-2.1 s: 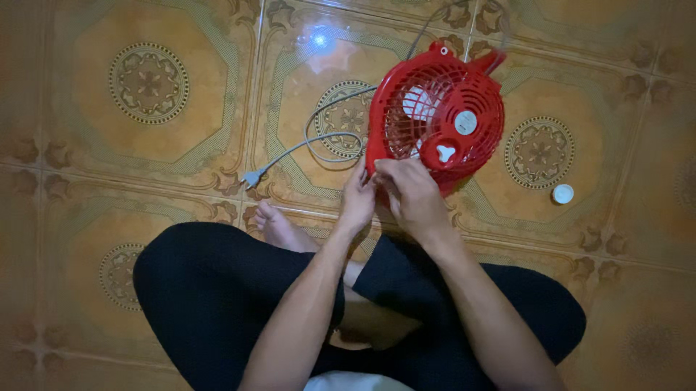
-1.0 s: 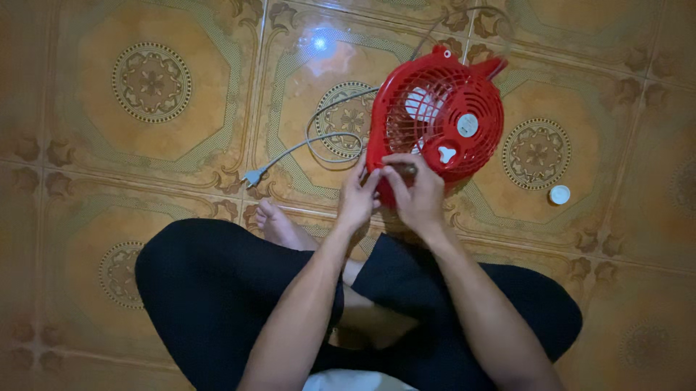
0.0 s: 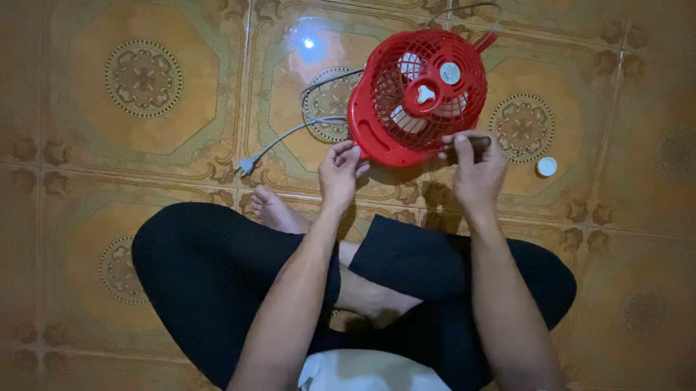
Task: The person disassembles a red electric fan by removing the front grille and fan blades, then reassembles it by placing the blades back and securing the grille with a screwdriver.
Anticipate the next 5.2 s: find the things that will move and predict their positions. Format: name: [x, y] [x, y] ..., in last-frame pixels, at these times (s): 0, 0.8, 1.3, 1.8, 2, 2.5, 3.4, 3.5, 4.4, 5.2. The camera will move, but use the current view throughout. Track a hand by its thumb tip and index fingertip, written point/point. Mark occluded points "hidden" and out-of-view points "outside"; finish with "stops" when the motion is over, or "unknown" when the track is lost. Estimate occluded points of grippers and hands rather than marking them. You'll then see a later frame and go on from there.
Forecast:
red fan rear housing with motor: [420, 98] [405, 109] [397, 114] [393, 120] [394, 123] [392, 117] [393, 114] [396, 112] [414, 114] [407, 114]
white three-blade fan propeller: [419, 98] [405, 106] [400, 111] [400, 120] [400, 123] [399, 116] [397, 112] [398, 111] [413, 118] [411, 116]
small screwdriver: [462, 144] [504, 144] [474, 141] [468, 150] [470, 152] [478, 147] [472, 160] stops
left hand: [354, 148]/[354, 142] [324, 141]/[325, 134] [310, 136]/[309, 133] [312, 133]/[308, 130] [315, 131]/[312, 126] [311, 127]/[299, 121] [311, 132]/[317, 122] [313, 133]/[319, 126] [326, 139]/[333, 136] [308, 138]/[305, 135]
right hand: [462, 134]/[458, 135] [493, 139]/[493, 128] [461, 141]/[476, 127] [456, 150]/[464, 146] [453, 154]/[461, 152] [472, 147]/[478, 137] [433, 133]/[439, 128] [376, 149]/[381, 142] [341, 145]/[352, 139] [339, 149]/[352, 134]

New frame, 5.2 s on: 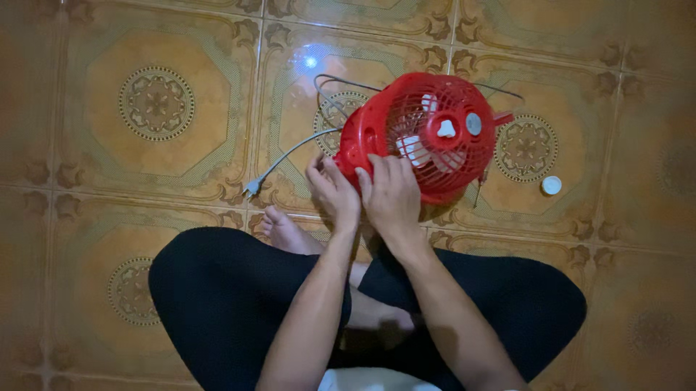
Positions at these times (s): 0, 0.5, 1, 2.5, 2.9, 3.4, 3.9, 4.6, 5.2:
red fan rear housing with motor: [424, 137] [413, 131] [379, 139] [471, 161] [464, 164] [451, 172] [478, 154] [469, 147] [442, 162]
red bird-face front cover with white grille: hidden hidden hidden [362, 213] [362, 213] [362, 213] [335, 184] [325, 153] [314, 156]
white three-blade fan propeller: [428, 139] [417, 134] [386, 142] [466, 169] [448, 168] [440, 172] [461, 160] [454, 157] [434, 172]
left hand: [326, 161]/[322, 157] [342, 148]/[348, 151] [306, 140]/[319, 145] [478, 207]/[448, 207] [488, 217]/[463, 210] [375, 188]/[362, 178] [365, 212]/[360, 197] [320, 209]/[319, 194] [343, 202]/[344, 188]
right hand: [359, 172]/[372, 157] [429, 151]/[441, 138] [445, 142]/[457, 123] [441, 221]/[479, 196] [453, 223]/[468, 197] [456, 214]/[493, 184] [506, 192]/[511, 183] [517, 174]/[514, 173] [500, 175]/[498, 163]

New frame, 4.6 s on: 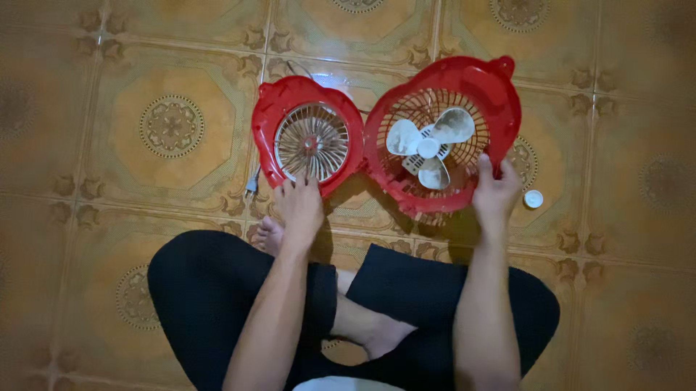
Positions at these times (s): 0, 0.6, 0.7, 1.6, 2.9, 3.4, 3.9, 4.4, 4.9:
red fan rear housing with motor: [440, 137] [418, 151] [417, 152] [393, 162] [384, 183] stops
red bird-face front cover with white grille: [309, 138] [302, 144] [303, 142] [284, 144] stops
white three-blade fan propeller: [428, 147] [412, 161] [411, 161] [390, 177] [386, 188] [384, 193] [383, 195] [384, 195] [379, 171]
left hand: [311, 196]/[311, 182] [332, 189]/[333, 177] [329, 189]/[328, 178] [384, 197]/[371, 159] [379, 170]/[371, 194] [378, 170]/[370, 198] [379, 173]/[371, 196] [382, 173]/[378, 198] [375, 168]/[375, 176]
right hand: [483, 158]/[482, 158] [468, 159]/[467, 150] [464, 159]/[464, 149] [435, 165]/[438, 155] [393, 184]/[393, 198] [385, 190]/[388, 195] [384, 193]/[388, 201] [386, 186]/[386, 196] [389, 180]/[401, 164]

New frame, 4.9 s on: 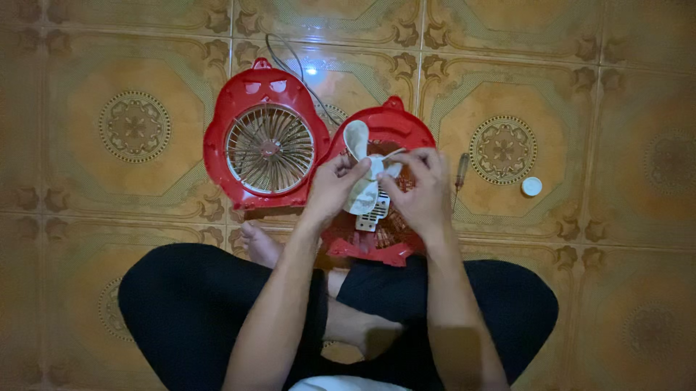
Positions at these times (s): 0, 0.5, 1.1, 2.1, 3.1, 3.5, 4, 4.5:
white three-blade fan propeller: [371, 167] [384, 172] [386, 187] [384, 185] [402, 171] [384, 182] [372, 178] [378, 190]
left hand: [367, 163]/[367, 171] [374, 188]/[374, 179] [391, 208]/[373, 182] [363, 179]/[363, 177] [339, 162]/[344, 162] [374, 191]/[375, 183] [365, 182]/[363, 178] [370, 188]/[372, 182]
right hand: [382, 178]/[394, 160] [396, 176]/[394, 165] [404, 179]/[396, 172] [424, 172]/[425, 166] [415, 173]/[431, 167] [398, 182]/[417, 175] [417, 176]/[424, 177] [388, 188]/[389, 179]

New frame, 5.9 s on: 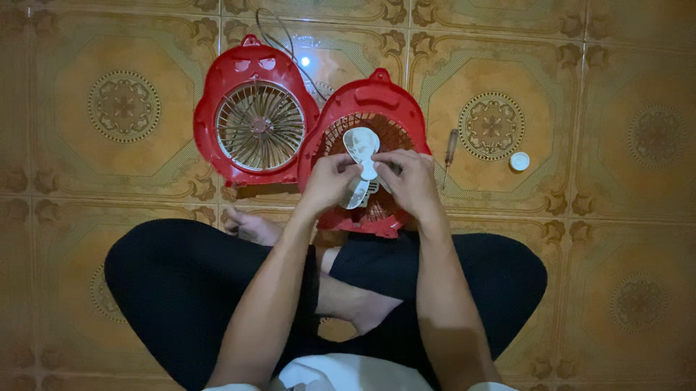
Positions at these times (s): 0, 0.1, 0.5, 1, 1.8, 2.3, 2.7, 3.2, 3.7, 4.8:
left hand: [361, 167]/[364, 162] [361, 167]/[365, 162] [360, 166]/[362, 160] [360, 167]/[361, 162] [360, 170]/[352, 158] [360, 171]/[354, 167] [358, 169]/[353, 168] [351, 164]/[348, 154] [353, 205]/[317, 147] [347, 177]/[322, 148]
right hand: [375, 167]/[376, 159] [375, 167]/[375, 159] [374, 166]/[374, 159] [375, 167]/[375, 159] [374, 170]/[378, 165] [372, 169]/[378, 166] [370, 168]/[376, 166] [382, 167]/[382, 157] [378, 201]/[383, 196] [375, 180]/[385, 176]

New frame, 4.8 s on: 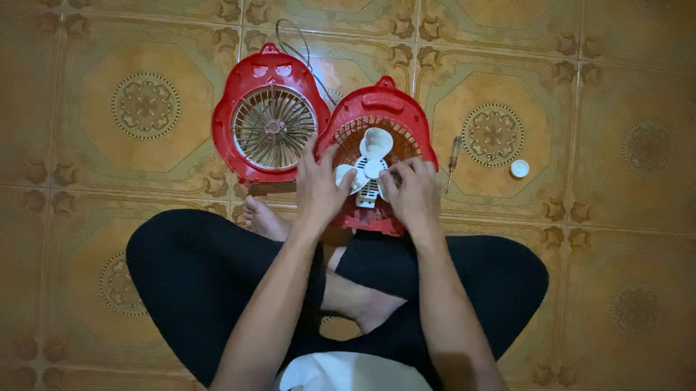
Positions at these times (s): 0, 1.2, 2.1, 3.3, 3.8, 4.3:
red fan rear housing with motor: [374, 157] [374, 157] [362, 170] [362, 170] [362, 170] hidden
red bird-face front cover with white grille: [271, 119] [271, 119] [255, 125] [235, 94] [309, 136] [377, 143]
white three-blade fan propeller: [373, 169] [372, 168] [343, 193] [343, 193] [343, 193] hidden
left hand: [355, 173]/[332, 144] [323, 149]/[316, 134] [304, 161]/[300, 147] [235, 166]/[226, 164] [240, 202]/[242, 196] [323, 175]/[306, 165]
right hand: [382, 175]/[392, 172] [429, 158]/[433, 142] [353, 175]/[359, 152] [315, 180]/[326, 146] [364, 156]/[376, 125] [424, 167]/[441, 141]

